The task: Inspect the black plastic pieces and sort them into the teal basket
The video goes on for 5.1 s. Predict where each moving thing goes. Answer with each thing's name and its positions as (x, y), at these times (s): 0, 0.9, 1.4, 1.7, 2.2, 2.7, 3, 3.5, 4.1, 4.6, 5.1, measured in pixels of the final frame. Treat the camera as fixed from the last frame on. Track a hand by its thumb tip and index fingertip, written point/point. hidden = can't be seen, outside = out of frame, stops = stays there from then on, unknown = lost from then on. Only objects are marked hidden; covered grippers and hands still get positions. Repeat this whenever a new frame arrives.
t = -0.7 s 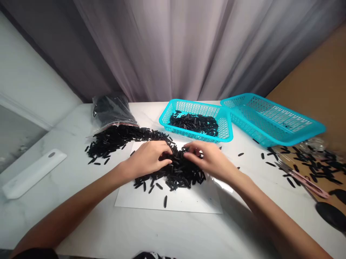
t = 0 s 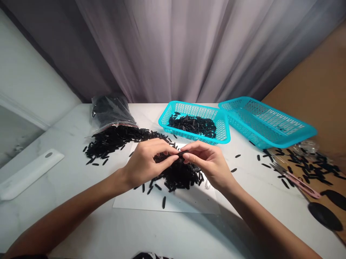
black plastic piece: (182, 153) (185, 153) (189, 156) (187, 157) (186, 158) (318, 123) hidden hidden hidden hidden hidden
black plastic piece: hidden hidden hidden hidden hidden hidden hidden (181, 158) (183, 159) (185, 162) (186, 164)
left hand: (177, 156)/(179, 154) (179, 155)/(178, 153) (179, 157)/(177, 155) (180, 161)/(179, 158) (183, 166)/(179, 163) (181, 162)/(179, 150) (180, 160)/(180, 152) (179, 159)/(181, 158) (181, 162)/(182, 159) (183, 164)/(183, 162) (183, 166)/(184, 166)
right hand: (183, 155)/(182, 151) (185, 156)/(186, 152) (187, 159)/(188, 156) (187, 160)/(190, 155) (186, 161)/(186, 153) (294, 122)/(250, 140) (217, 137)/(213, 132) (182, 161)/(182, 157) (185, 162)/(187, 160) (186, 166)/(190, 164) (186, 167)/(191, 163)

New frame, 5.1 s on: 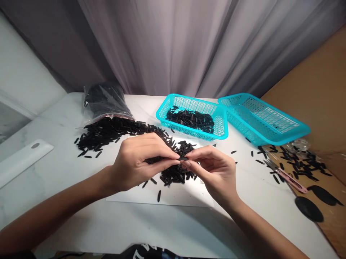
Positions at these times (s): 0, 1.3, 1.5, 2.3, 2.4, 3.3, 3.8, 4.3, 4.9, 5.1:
black plastic piece: hidden hidden hidden (180, 151) (180, 150) (182, 153) (183, 155) (185, 159) (242, 180) (267, 190)
left hand: (180, 161)/(181, 161) (176, 115)/(181, 102) (176, 145)/(178, 141) (178, 152)/(181, 150) (177, 151)/(178, 150) (179, 156)/(177, 152) (182, 157)/(179, 154) (184, 161)/(181, 160) (171, 162)/(173, 156) (172, 161)/(173, 156)
right hand: (183, 161)/(188, 158) (170, 171)/(173, 143) (168, 167)/(169, 150) (181, 155)/(180, 148) (183, 154)/(183, 147) (185, 156)/(186, 153) (186, 156)/(187, 154) (186, 163)/(187, 161) (196, 151)/(192, 145) (181, 159)/(178, 157)

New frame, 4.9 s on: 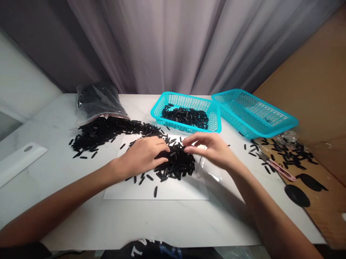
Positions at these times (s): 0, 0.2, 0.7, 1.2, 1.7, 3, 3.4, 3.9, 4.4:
black plastic piece: (233, 171) (257, 178) stops
left hand: (167, 158)/(168, 153) (167, 157)/(168, 153) (172, 153)/(172, 148) (173, 154)/(172, 150) (173, 153)/(174, 154) (163, 154)/(166, 150) (172, 151)/(171, 149) (171, 149)/(171, 146) (173, 151)/(169, 148)
right hand: (189, 146)/(185, 141) (176, 155)/(173, 153) (176, 153)/(177, 152) (178, 155)/(182, 155) (180, 155)/(184, 157) (175, 156)/(172, 151) (175, 150)/(175, 145) (176, 150)/(175, 144) (175, 152)/(174, 147)

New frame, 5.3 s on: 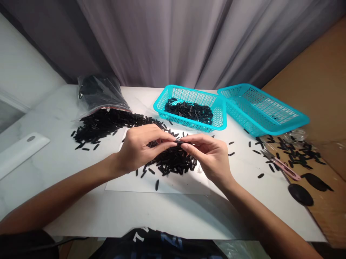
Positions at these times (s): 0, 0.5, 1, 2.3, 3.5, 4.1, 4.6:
black plastic piece: hidden hidden (189, 134) (189, 137) (183, 86) hidden hidden
left hand: (175, 144)/(174, 141) (189, 111)/(190, 95) (184, 134)/(186, 133) (185, 142)/(182, 140) (186, 102)/(186, 87) (187, 130)/(187, 128) (188, 132)/(189, 132)
right hand: (181, 146)/(181, 141) (185, 136)/(185, 133) (191, 134)/(193, 132) (189, 139)/(189, 134) (190, 133)/(188, 130) (191, 133)/(189, 130) (192, 134)/(192, 131)

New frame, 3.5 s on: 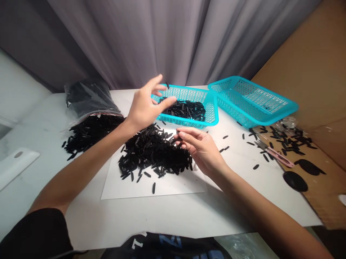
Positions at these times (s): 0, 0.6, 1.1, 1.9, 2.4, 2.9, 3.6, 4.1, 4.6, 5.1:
black plastic piece: hidden (179, 129) (178, 131) (179, 133) (181, 132) (180, 134) (179, 134) (182, 134) (182, 137) (181, 134)
left hand: (173, 101)/(172, 86) (176, 130)/(176, 128) (176, 132)/(177, 133) (178, 137)/(177, 137) (177, 133)/(176, 136) (178, 133)/(174, 139) (178, 133)/(175, 138) (180, 134)/(180, 136) stops
right hand: (179, 132)/(178, 130) (180, 133)/(178, 129) (181, 134)/(181, 131) (181, 136)/(179, 131) (182, 135)/(181, 133) (181, 135)/(180, 131) (180, 135)/(174, 132) (185, 136)/(176, 130) (186, 137)/(176, 135) (187, 135)/(184, 134)

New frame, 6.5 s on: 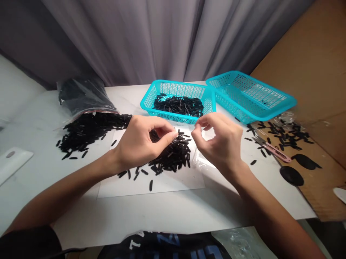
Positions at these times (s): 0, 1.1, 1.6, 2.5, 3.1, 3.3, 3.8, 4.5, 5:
left hand: (176, 133)/(175, 139) (175, 120)/(175, 113) (166, 143)/(166, 139) (172, 129)/(173, 128) (173, 128)/(172, 128) (172, 128)/(173, 127) (174, 127)/(173, 128) (172, 126)/(179, 126) (171, 130)/(172, 130)
right hand: (197, 125)/(197, 132) (166, 167)/(163, 138) (171, 141)/(167, 139) (177, 131)/(177, 128) (178, 131)/(177, 128) (179, 130)/(177, 127) (179, 130)/(178, 127) (174, 132)/(169, 133) (174, 134)/(170, 129)

